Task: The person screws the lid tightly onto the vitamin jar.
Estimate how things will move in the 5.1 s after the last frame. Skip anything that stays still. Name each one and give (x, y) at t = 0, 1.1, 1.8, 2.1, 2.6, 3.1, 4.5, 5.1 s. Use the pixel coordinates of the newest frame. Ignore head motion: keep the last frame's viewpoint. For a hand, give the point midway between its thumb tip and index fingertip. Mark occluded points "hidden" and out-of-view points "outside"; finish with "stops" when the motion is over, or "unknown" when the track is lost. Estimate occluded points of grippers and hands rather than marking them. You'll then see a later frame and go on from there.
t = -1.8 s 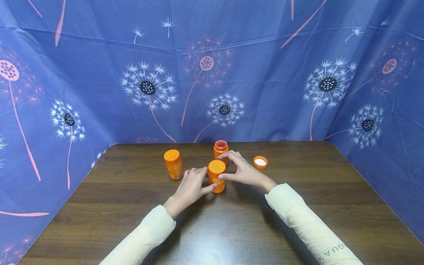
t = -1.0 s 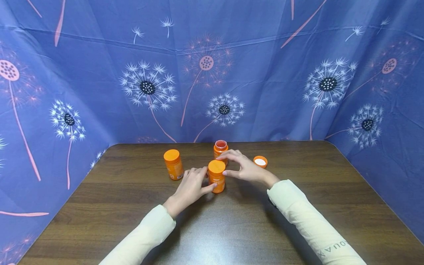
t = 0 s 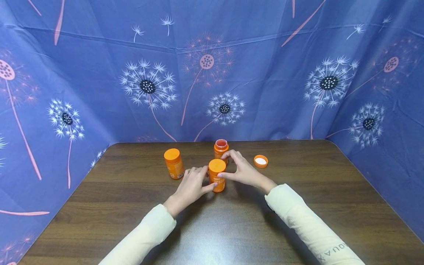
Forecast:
orange vitamin jar with lid: (217, 176) (217, 177) (219, 178) (219, 178) (220, 178) (220, 178) (201, 169) (196, 168)
left hand: (218, 180) (218, 180) (218, 180) (219, 180) (219, 180) (219, 179) (201, 172) (197, 171)
right hand: (224, 169) (223, 169) (223, 169) (223, 169) (223, 169) (224, 168) (253, 155) (261, 159)

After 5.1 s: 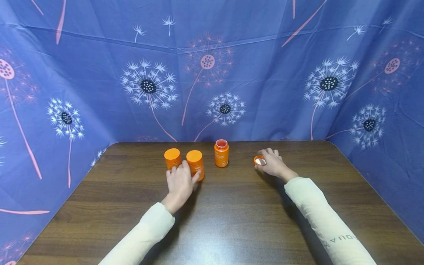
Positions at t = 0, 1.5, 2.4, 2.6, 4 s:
orange lid with white liner: (260, 161) (261, 161) (255, 159) (254, 159) (249, 162)
left hand: (196, 171) (196, 155) (213, 150) (216, 151) (226, 147)

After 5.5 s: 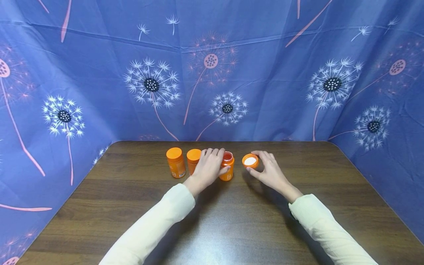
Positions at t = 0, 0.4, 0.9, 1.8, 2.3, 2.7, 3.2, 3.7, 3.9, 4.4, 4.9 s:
orange vitamin jar: (227, 166) (228, 169) (229, 172) (230, 177) stops
orange lid with white liner: (250, 161) (249, 160) (247, 161) (246, 163) (246, 163) (245, 162) (243, 162) (238, 161) (236, 161) (232, 163) (232, 164)
left hand: (230, 159) (231, 161) (232, 165) (235, 171) (233, 174) (231, 179) stops
right hand: (254, 162) (253, 161) (251, 163) (249, 165) (249, 166) (249, 165) (247, 165) (244, 163) (242, 164) (236, 167) (235, 169)

